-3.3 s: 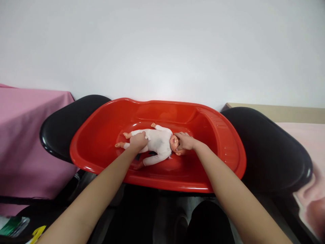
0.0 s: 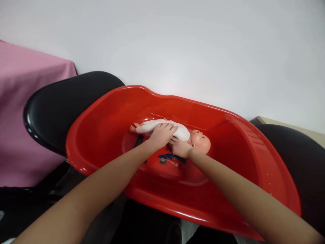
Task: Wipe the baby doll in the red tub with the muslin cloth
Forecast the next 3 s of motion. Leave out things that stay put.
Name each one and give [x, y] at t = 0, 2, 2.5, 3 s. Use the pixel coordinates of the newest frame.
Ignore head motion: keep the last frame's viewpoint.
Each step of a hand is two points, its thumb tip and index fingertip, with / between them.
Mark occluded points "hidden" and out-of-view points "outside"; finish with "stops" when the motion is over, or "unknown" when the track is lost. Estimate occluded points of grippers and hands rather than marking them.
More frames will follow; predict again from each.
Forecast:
small white muslin cloth: [174, 140] [171, 140] [167, 141] [175, 142]
left hand: [172, 133]/[176, 128] [165, 129]/[167, 127] stops
right hand: [172, 149]/[170, 151] [172, 149]/[165, 148] [164, 151]/[163, 152] [180, 156]/[176, 158]

